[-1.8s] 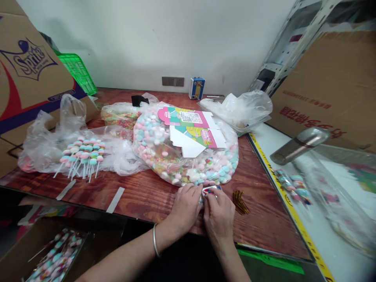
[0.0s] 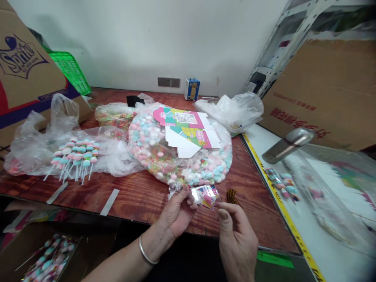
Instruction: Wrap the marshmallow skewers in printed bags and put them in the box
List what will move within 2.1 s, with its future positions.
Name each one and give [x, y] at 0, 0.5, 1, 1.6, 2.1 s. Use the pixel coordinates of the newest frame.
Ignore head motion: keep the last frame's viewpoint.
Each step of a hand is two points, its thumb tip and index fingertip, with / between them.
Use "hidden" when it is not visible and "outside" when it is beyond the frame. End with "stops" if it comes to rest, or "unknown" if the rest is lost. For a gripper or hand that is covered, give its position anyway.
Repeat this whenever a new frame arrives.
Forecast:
small clear printed bag: [196, 195] [193, 196] [191, 196] [187, 196] [114, 182]
left hand: [189, 186]/[187, 190] [190, 189]/[188, 190] [195, 195]/[193, 194] [183, 189]/[182, 191] [101, 179]/[107, 183]
right hand: [219, 208]/[217, 207] [205, 207]/[205, 200] [206, 207]/[203, 208] [192, 209]/[196, 198] unknown

